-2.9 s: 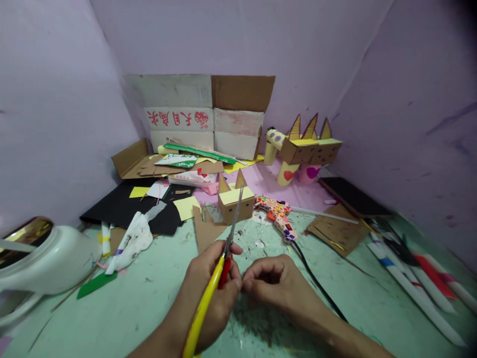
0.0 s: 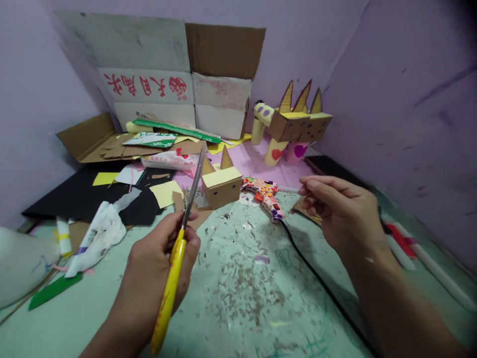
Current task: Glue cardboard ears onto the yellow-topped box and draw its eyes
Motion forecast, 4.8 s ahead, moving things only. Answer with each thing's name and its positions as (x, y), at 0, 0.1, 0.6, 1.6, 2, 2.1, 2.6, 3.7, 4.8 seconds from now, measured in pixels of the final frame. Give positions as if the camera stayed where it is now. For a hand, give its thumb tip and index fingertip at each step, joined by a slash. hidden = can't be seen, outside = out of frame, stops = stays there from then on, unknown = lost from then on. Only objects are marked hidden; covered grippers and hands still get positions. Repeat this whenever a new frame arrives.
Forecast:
scissors with yellow and red handles: (182, 235) (183, 234) (187, 235) (194, 242) (207, 247) (206, 247) (205, 247) (210, 259) (207, 253)
tiny white paper piece: hidden hidden hidden (235, 249) (228, 262) (228, 263) (229, 259) (230, 265) (232, 253)
left hand: (198, 235)/(198, 218) (199, 235)/(198, 219) (199, 234)/(198, 219) (222, 250)/(214, 234) (226, 260)/(225, 238) (225, 258)/(225, 238) (225, 255)/(222, 235) (224, 258)/(228, 240) (223, 255)/(224, 238)
right hand: (308, 183)/(304, 181) (314, 179)/(311, 177) (259, 225)/(252, 230) (234, 252)/(242, 262) (226, 256)/(233, 272) (226, 256)/(231, 272) (229, 257)/(232, 272) (229, 261)/(231, 270) (228, 251)/(233, 258)

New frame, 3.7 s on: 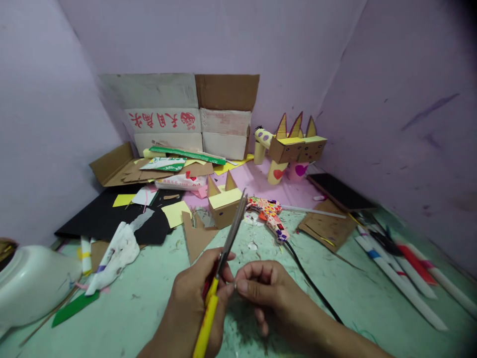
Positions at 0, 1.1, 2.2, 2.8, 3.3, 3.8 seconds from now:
tiny white paper piece: (236, 285) (237, 274) (234, 286) (234, 284) stops
right hand: (234, 282)/(237, 291) (234, 272)/(239, 279) (237, 288)/(234, 293) (234, 285)/(235, 292) (238, 284)/(236, 292) (236, 283)/(233, 287)

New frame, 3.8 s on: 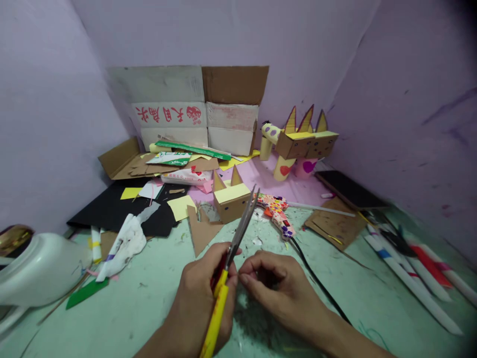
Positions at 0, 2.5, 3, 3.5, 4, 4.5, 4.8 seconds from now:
scissors with yellow and red handles: (225, 271) hidden (234, 272) (233, 277) (218, 262) (221, 267) (214, 263)
tiny white paper piece: (238, 274) hidden hidden hidden (261, 242) (260, 243) (255, 255)
right hand: (241, 276)/(238, 280) (261, 250)/(256, 256) (268, 259)/(264, 260) (272, 273)/(270, 269) (263, 244)/(261, 251) (264, 242)/(264, 252) (256, 253)/(257, 264)

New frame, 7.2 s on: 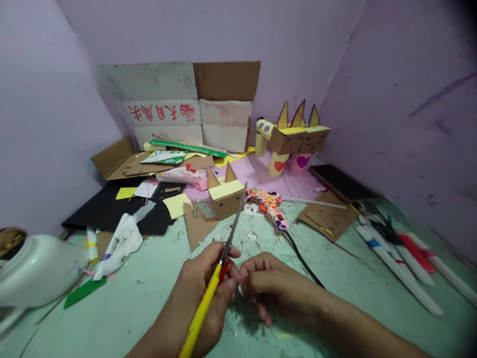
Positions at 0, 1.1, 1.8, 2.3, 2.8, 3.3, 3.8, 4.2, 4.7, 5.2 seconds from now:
scissors with yellow and red handles: (221, 266) (206, 255) (200, 248) (205, 252) (209, 258) (219, 261) (228, 264) (229, 263) (206, 254) (201, 251)
tiny white paper piece: (240, 289) (232, 270) (235, 266) (234, 271) (244, 255) hidden hidden hidden (259, 236) (269, 224)
left hand: (243, 277)/(241, 262) (235, 264)/(224, 247) (233, 260)/(218, 242) (239, 261)/(222, 244) (227, 260)/(226, 243) unknown
right hand: (246, 292)/(243, 294) (236, 278)/(234, 273) (229, 270)/(231, 265) (229, 272)/(237, 278) (241, 259)/(245, 263) (257, 247)/(255, 249) (265, 251)/(259, 247) (263, 246)/(264, 250) (263, 232)/(263, 240) (270, 223)/(270, 229)

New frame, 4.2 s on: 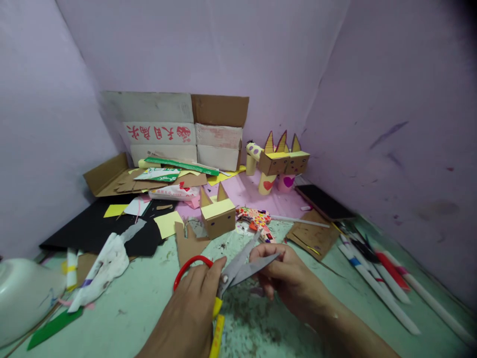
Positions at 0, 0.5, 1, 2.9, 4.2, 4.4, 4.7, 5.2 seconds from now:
scissors with yellow and red handles: (219, 286) (196, 277) (191, 274) hidden (163, 249) stops
tiny white paper piece: hidden (248, 256) (258, 244) (257, 232) (264, 239) (263, 241) (262, 242) hidden
left hand: (207, 303)/(227, 261) (202, 275)/(206, 257) (201, 273)/(201, 251) unknown
right hand: (252, 267)/(253, 271) (251, 252)/(252, 261) (258, 243)/(259, 249) (263, 227)/(282, 257) (266, 238)/(273, 246) (272, 236)/(277, 243) (264, 244)/(263, 244) (295, 223)/(300, 243)

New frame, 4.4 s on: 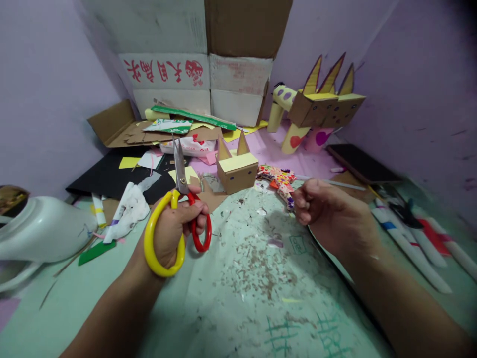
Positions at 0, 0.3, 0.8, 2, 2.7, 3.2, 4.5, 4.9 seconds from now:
scissors with yellow and red handles: (181, 196) (183, 197) (181, 194) (176, 192) (164, 190) (157, 191) (161, 191) (169, 194)
tiny white paper piece: (292, 194) (289, 196) hidden (292, 211) (263, 207) hidden (306, 213) (290, 204)
left hand: (206, 204)/(199, 190) (208, 206)/(201, 191) (210, 205)/(199, 189) (207, 203)/(196, 187) (195, 196)/(186, 184) (184, 193)/(177, 182) (192, 199)/(181, 182) (201, 198)/(189, 185)
right hand: (307, 188)/(311, 196) (291, 198)/(289, 199) (340, 175)/(341, 197) (294, 210)/(304, 209) (266, 206)/(266, 207) (237, 206)/(234, 210) (311, 214)/(308, 217) (296, 205)/(294, 213)

